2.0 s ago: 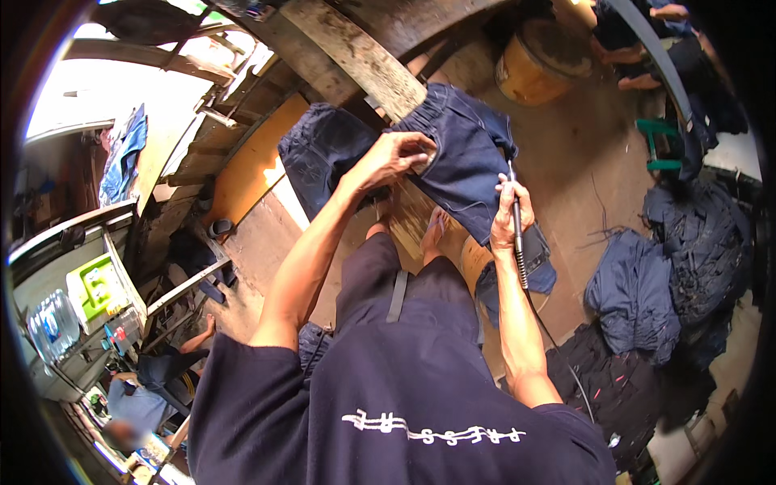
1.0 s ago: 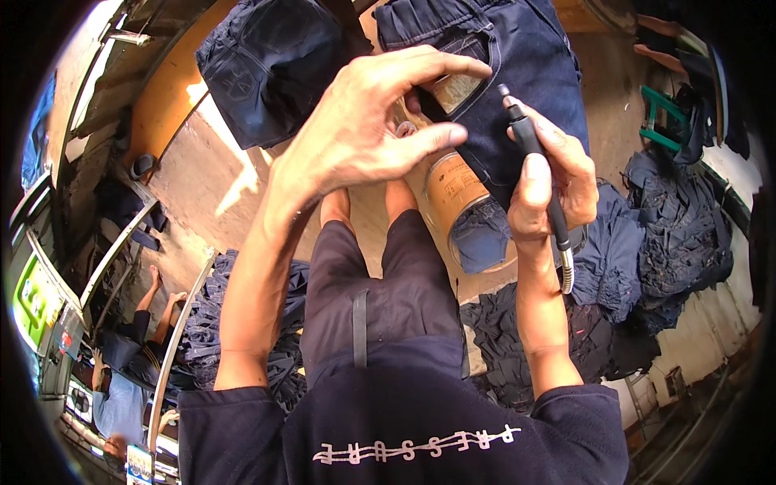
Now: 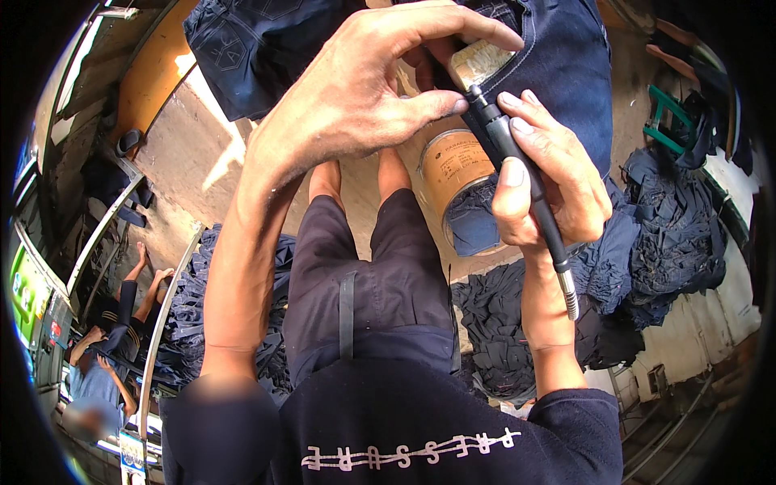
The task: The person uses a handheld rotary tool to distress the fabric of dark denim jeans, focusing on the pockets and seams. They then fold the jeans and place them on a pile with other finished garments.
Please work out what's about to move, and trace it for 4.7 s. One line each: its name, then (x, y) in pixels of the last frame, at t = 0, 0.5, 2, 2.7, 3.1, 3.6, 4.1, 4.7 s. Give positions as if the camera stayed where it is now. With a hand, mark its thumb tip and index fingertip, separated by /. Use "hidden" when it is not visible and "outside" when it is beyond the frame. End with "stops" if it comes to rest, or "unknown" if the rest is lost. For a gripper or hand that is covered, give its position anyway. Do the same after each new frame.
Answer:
black handheld rotary tool: (521, 179) (551, 179) hidden (576, 190) (575, 186) (573, 184) (575, 182) (607, 171)
dark denim shorts with white logo: (552, 73) (559, 84) (577, 104) (584, 80) (586, 84) (580, 80) (582, 78) (575, 100)
small pale worn block: (480, 63) (488, 76) (505, 99) (504, 96) (506, 98) (504, 98) (506, 97) (518, 89)
left hand: (458, 99)/(517, 41) (473, 116)/(531, 54) (481, 139)/(549, 75) (507, 143)/(538, 70) (509, 146)/(543, 70) (507, 147)/(541, 69) (511, 146)/(541, 68) (524, 148)/(547, 63)
right hand: (521, 156)/(520, 120) (554, 166)/(559, 124) unknown

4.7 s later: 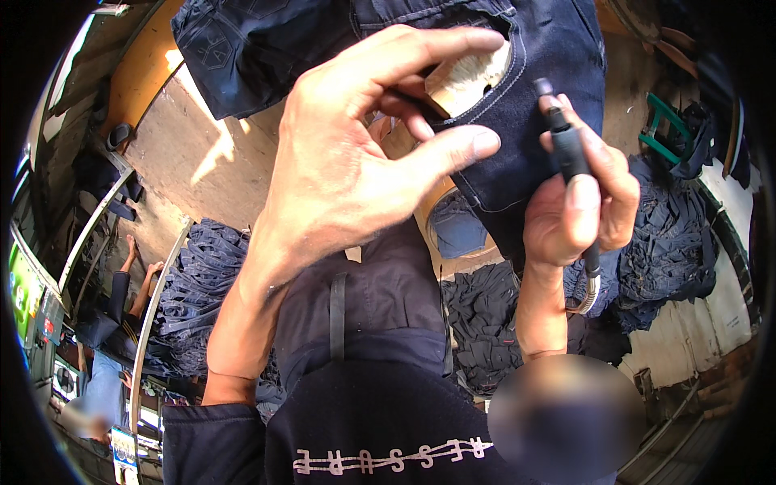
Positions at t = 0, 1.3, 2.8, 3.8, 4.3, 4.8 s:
black handheld rotary tool: (572, 170) (559, 158) (556, 161) (532, 193) (537, 189) (546, 185)
dark denim shorts with white logo: (533, 91) (541, 50) (544, 55) (538, 68) (544, 73) (545, 74)
left hand: (476, 144)/(500, 51) (486, 129)/(495, 32) (485, 128)/(498, 30) (452, 121)/(472, 28) (459, 137)/(476, 33) (460, 134)/(479, 33)
right hand: (576, 176)/(578, 120) (553, 142)/(561, 102) (559, 151)/(564, 111) (525, 177)/(543, 137) (528, 164)/(540, 130) (537, 168)/(555, 129)

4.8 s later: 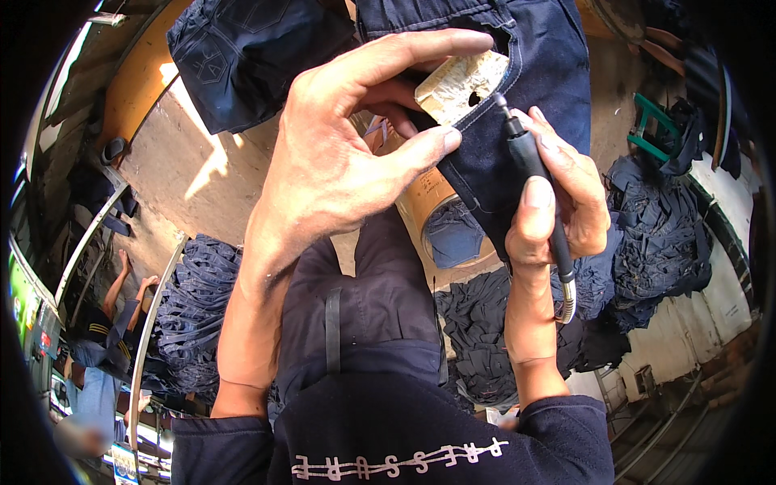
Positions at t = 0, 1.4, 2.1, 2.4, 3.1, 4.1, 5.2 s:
black handheld rotary tool: (538, 188) (497, 212) (606, 199) (586, 269) (536, 265) (569, 220) (519, 251)
dark denim shorts with white logo: (533, 85) (519, 102) (519, 102) (539, 114) (542, 110) (478, 12) (447, 63)
left hand: (456, 143)/(472, 48) (423, 112)/(490, 55) (422, 94)/(435, 23) unknown
right hand: (529, 173)/(544, 136) (496, 200)/(502, 161) (622, 220)/(622, 168) (610, 260)/(600, 211) (536, 216)/(571, 215) (573, 187)/(579, 164) (505, 226)/(511, 208)

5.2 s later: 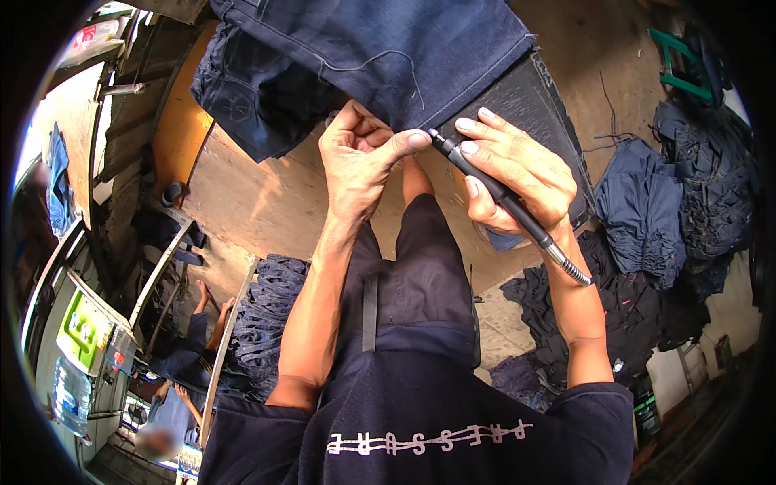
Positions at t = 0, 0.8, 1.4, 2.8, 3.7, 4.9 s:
black handheld rotary tool: (495, 192) (513, 196) (522, 173) (523, 172) (535, 157) (536, 167)
left hand: (427, 132)/(387, 121) (428, 144)/(393, 110) (421, 139)/(394, 113) (410, 120)/(398, 102) (410, 121)/(397, 104) (409, 128)/(404, 117)
right hand: (473, 169)/(470, 149) (492, 165)/(491, 145) (509, 145)/(505, 118) (503, 144)/(504, 121) (521, 125)/(523, 97) (523, 141)/(520, 109)

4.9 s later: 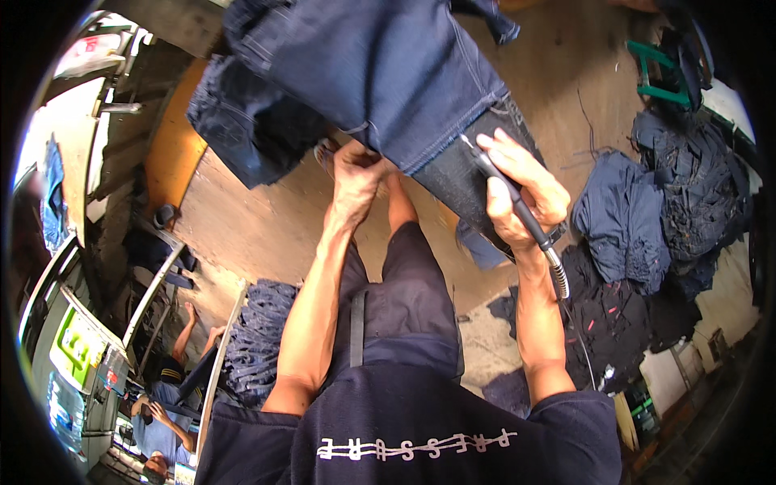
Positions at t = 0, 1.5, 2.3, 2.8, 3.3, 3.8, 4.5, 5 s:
black handheld rotary tool: (509, 196) (522, 194) (451, 151) (455, 150) (497, 124) (483, 131) (490, 127) (512, 117)
dark denim shorts with white logo: (376, 73) (425, 86) (398, 63) stops
left hand: (397, 162)/(393, 152) (386, 110)/(373, 60) (392, 106)/(361, 33) unknown
right hand: (498, 174)/(495, 147) (506, 143)/(513, 118) (425, 127)/(422, 100) (432, 124)/(430, 95) (485, 103)/(480, 67) (464, 106)/(457, 76) (473, 104)/(469, 73) (494, 94)/(492, 65)

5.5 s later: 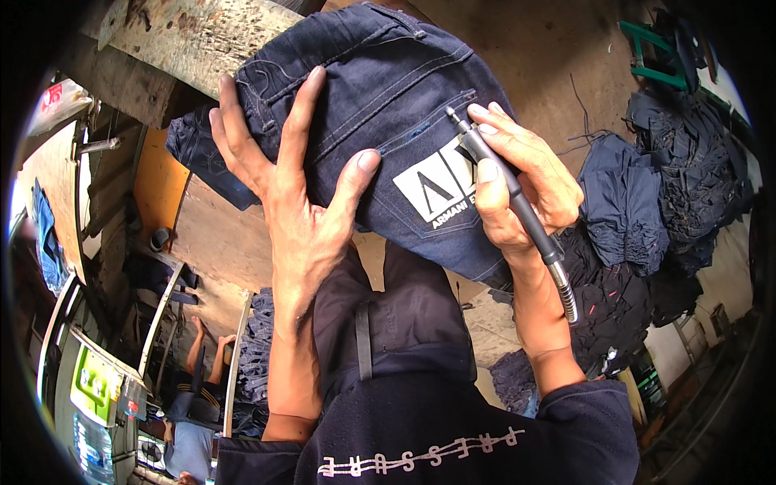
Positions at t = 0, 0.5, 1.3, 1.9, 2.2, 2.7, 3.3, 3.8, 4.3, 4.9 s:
black handheld rotary tool: (512, 194) (516, 191) (558, 225) (640, 240) (513, 243) (495, 256) (442, 223) (435, 229) (441, 225) (469, 195)
dark denim shorts with white logo: (382, 127) (372, 139) (359, 154) (547, 248) (424, 159) (419, 158) (371, 143) (367, 144) (376, 142) (373, 144)
right hand: (490, 158)/(487, 124) (496, 158)/(497, 126) (539, 184)/(558, 180) (643, 204)/(655, 204) (473, 230)/(492, 218) (450, 237)/(472, 218) (413, 194)/(391, 167) (404, 205)/(388, 182) (410, 196)/(391, 169) (440, 168)/(422, 138)

